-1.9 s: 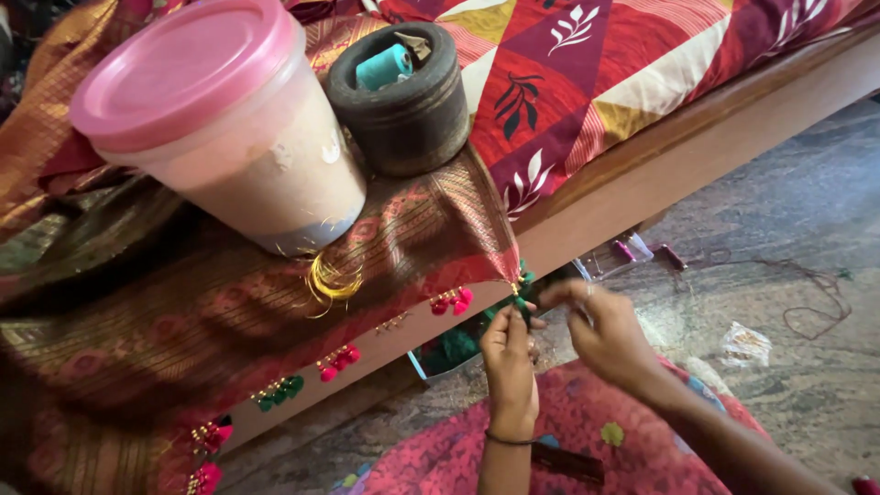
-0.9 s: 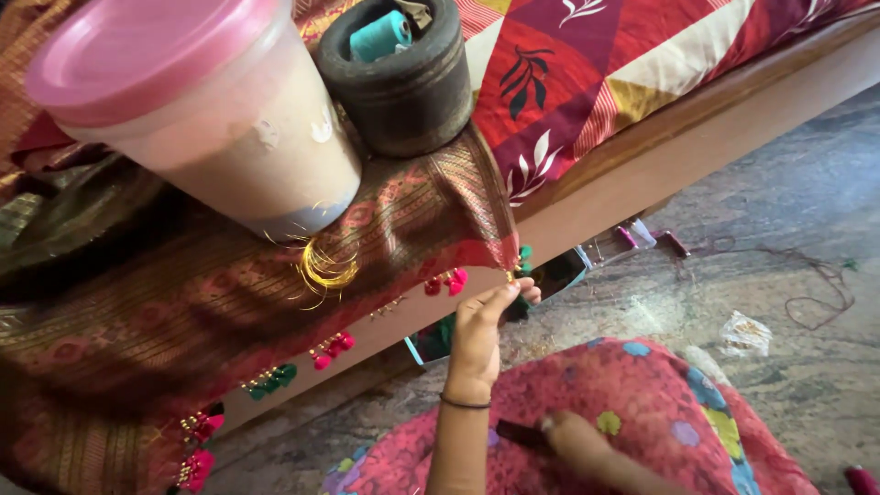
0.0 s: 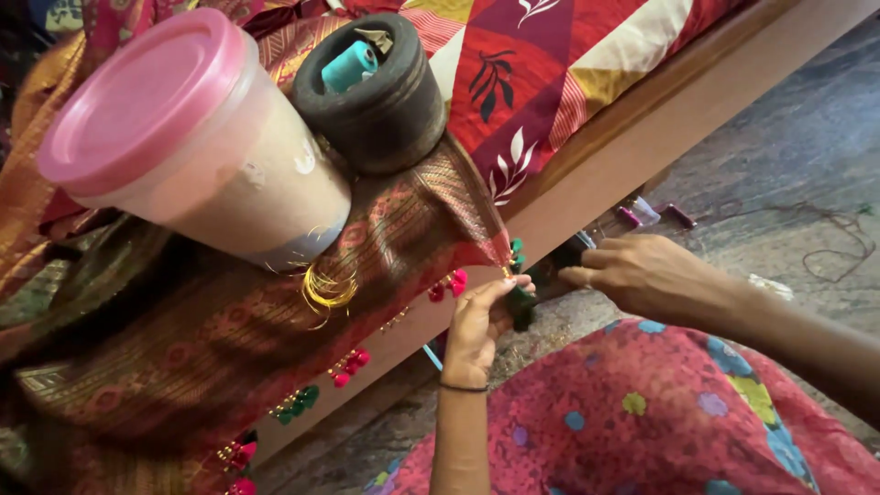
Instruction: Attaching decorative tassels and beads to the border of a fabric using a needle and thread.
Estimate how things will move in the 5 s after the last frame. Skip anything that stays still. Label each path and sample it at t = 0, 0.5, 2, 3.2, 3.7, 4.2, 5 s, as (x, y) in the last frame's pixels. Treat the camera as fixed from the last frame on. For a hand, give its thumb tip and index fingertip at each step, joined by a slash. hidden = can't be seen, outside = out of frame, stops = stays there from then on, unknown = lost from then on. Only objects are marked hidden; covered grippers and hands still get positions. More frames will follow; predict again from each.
green silk thread bundle: (520, 307) (527, 300) (523, 306) hidden (497, 276) (494, 283) (502, 301)
dark brown comb: (564, 275) (574, 288) (562, 445) stops
left hand: (505, 282)/(521, 279) (518, 285)/(527, 281) (509, 293)/(520, 281) (497, 307)/(507, 305) (500, 287)/(506, 286) stops
right hand: (608, 289)/(563, 273) (583, 289)/(553, 279) (523, 305)/(512, 303) (418, 325)/(407, 313) unknown

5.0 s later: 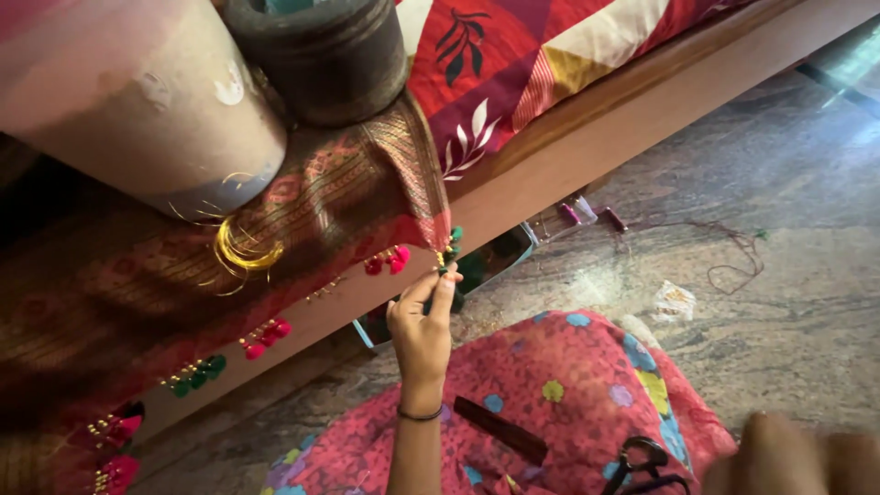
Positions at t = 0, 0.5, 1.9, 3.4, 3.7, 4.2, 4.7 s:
green silk thread bundle: (452, 294) (453, 309) (411, 325) (406, 320) (430, 315) (450, 315) (454, 311)
short gold thread strand: hidden (475, 220) (414, 297) (407, 296) (421, 296) (434, 291) (443, 284)
left hand: (447, 275)/(453, 274) (445, 287)/(462, 286) (421, 305)/(427, 299) (411, 307)/(413, 297) (421, 304)/(424, 301) (430, 294)/(430, 302) (442, 294)/(442, 301)
right hand: outside/(697, 474) (457, 289)/(456, 280) (454, 305)/(419, 301) (420, 304)/(404, 295) (458, 310)/(434, 302) (457, 300)/(456, 293) (458, 282)/(453, 285)

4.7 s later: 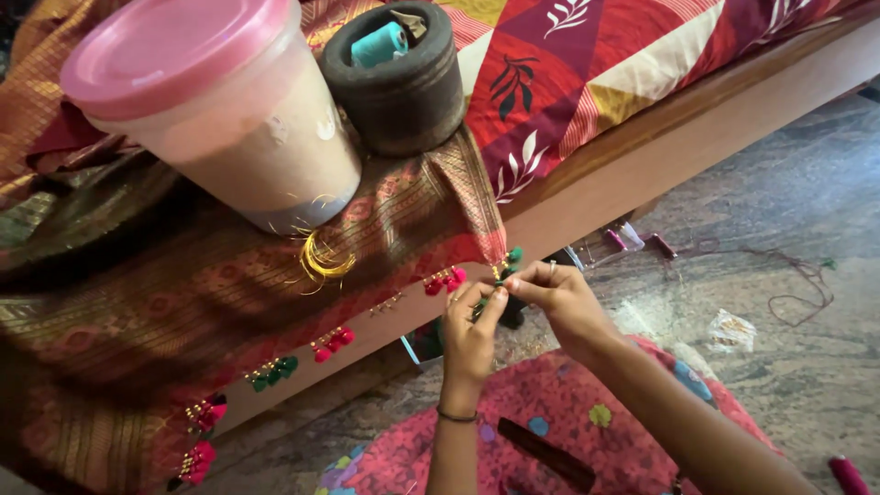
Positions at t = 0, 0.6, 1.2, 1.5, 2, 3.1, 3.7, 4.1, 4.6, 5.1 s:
green silk thread bundle: (510, 311) (507, 302) (511, 304) (513, 306) hidden (513, 311) (519, 297) (515, 294) (489, 279) (492, 274)
black-handled scissors: (705, 484) (705, 484) (705, 484) (705, 484) (705, 484) (705, 484) (705, 484) (705, 484) (705, 484) outside
short gold thread strand: (500, 286) (504, 289) (509, 284) (512, 290) (517, 284) (501, 282) (515, 271) (508, 273) (501, 275) (490, 272)
left hand: (502, 292)/(500, 300) (489, 289)/(486, 287) (508, 297)/(500, 290) (503, 288)/(502, 287) (505, 283)/(507, 285) (494, 284)/(491, 282) (486, 278)/(498, 290) (505, 267)/(502, 291) (495, 283)/(486, 264) (490, 279)/(483, 282)
right hand: (513, 285)/(508, 289) (520, 293)/(518, 291) (522, 294)/(514, 281) (526, 293)/(526, 289) (526, 295)/(528, 296) (516, 294)/(514, 285) (549, 258)/(538, 257) (516, 257)/(513, 260) (628, 432)/(622, 425) outside/(683, 493)

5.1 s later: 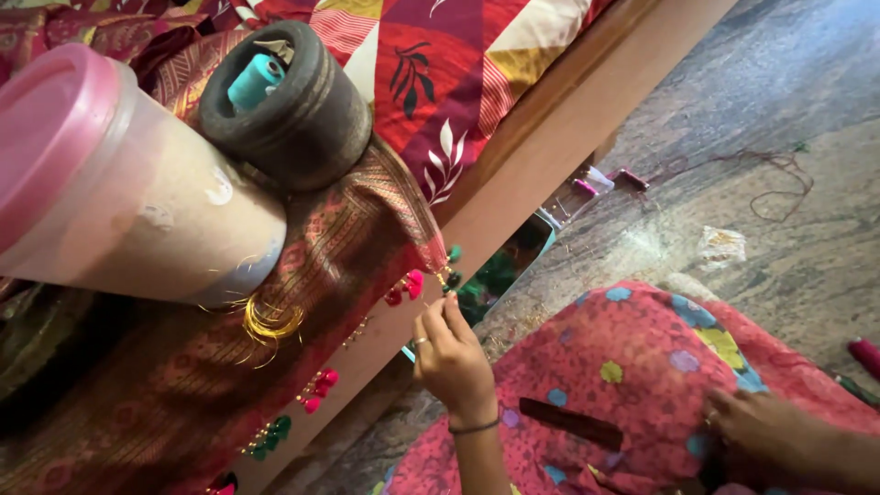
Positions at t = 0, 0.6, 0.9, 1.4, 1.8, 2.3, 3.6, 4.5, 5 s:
green silk thread bundle: (451, 292) (443, 302) (442, 300) (442, 302) (450, 300) (451, 263) (453, 326) (464, 320) (469, 332)
black-handled scissors: (715, 461) (709, 437) (609, 367) (592, 360) (588, 360) (629, 331) (547, 299) (616, 302) hidden
short gold thread strand: (448, 290) (430, 300) (431, 310) (434, 311) hidden hidden hidden hidden hidden
left hand: (449, 297)/(444, 302) (417, 314)/(427, 316) (423, 323)/(430, 323) (427, 325)/(431, 328) (434, 320)/(437, 326) (459, 263)/(447, 255) (449, 319)/(466, 312) (449, 310)/(462, 306) (444, 325)/(455, 315)
right hand: (734, 466)/(717, 434) (743, 448)/(722, 432) (665, 408)/(670, 400) (638, 387)/(622, 390) (618, 397)/(624, 402) (661, 375)/(688, 369) (598, 363)/(614, 291) (654, 365)/(671, 324) (590, 401)/(582, 368)

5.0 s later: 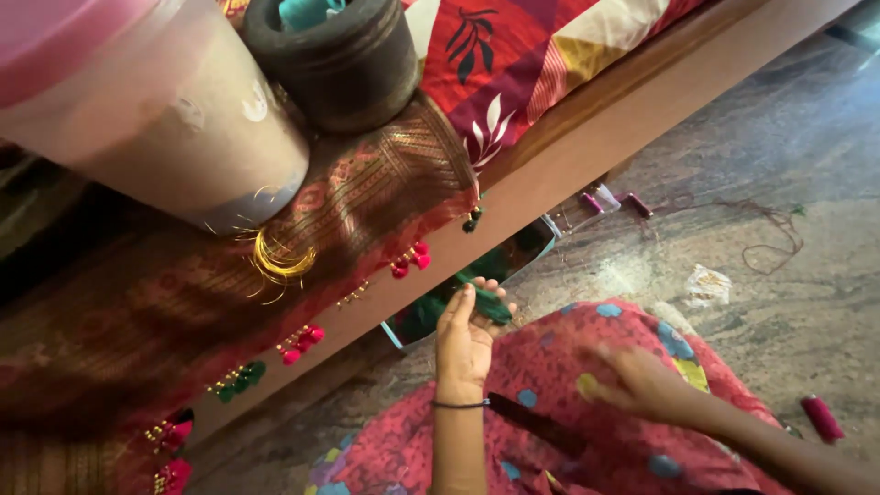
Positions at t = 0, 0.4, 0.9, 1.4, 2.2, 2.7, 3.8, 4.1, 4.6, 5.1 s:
green silk thread bundle: (488, 304) (528, 322) (577, 335) (558, 365) (663, 336) (656, 346) (586, 316) (578, 331) (554, 313) (497, 257)
dark brown comb: (536, 424) (536, 424) (536, 424) (538, 403) (674, 375) hidden hidden hidden hidden hidden
left hand: (465, 292)/(477, 285) (448, 298)/(453, 294) (547, 342)/(544, 324) (545, 356)/(551, 343) (651, 357)/(661, 352) (637, 362)/(649, 360) (482, 248)/(473, 230) (478, 240)/(479, 235) (483, 259)/(484, 253) (493, 263)/(490, 265)
right hand: (589, 395)/(586, 363) (557, 338)/(555, 334) (587, 354)/(580, 352) (547, 408)/(550, 390) (701, 389)/(701, 381) (694, 364)/(695, 356) (597, 302)/(589, 304) (591, 317)/(585, 321) (539, 287)/(532, 272) (506, 259)/(500, 251)

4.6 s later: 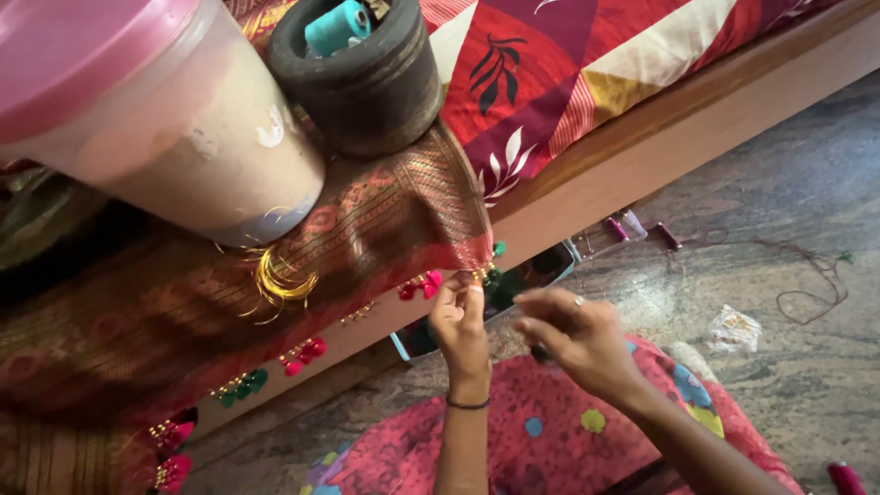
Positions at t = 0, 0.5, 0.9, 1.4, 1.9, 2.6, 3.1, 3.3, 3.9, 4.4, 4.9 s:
green silk thread bundle: (539, 351) (486, 287) (487, 294) (487, 294) (475, 287) (503, 313) (506, 298) (505, 304) (486, 288) (471, 274) (472, 328)
left hand: (474, 285)/(476, 279) (479, 296)/(476, 297) (474, 302)/(470, 295) (473, 303)/(468, 295) (473, 301)/(469, 299) (488, 305)/(498, 286) (492, 279)/(502, 252) (490, 289)/(495, 250) (476, 283)/(498, 279) (474, 298)/(495, 289) (462, 312)/(458, 305)
right hand: (527, 323)/(521, 305) (494, 291)/(490, 282) (496, 287)/(488, 282) (495, 289)/(487, 285) (490, 291)/(484, 285) (503, 288)/(503, 277) (497, 254)/(485, 252) (496, 247)/(487, 247) (479, 245)/(467, 244) (483, 202)/(468, 202) (491, 456)/(461, 446)

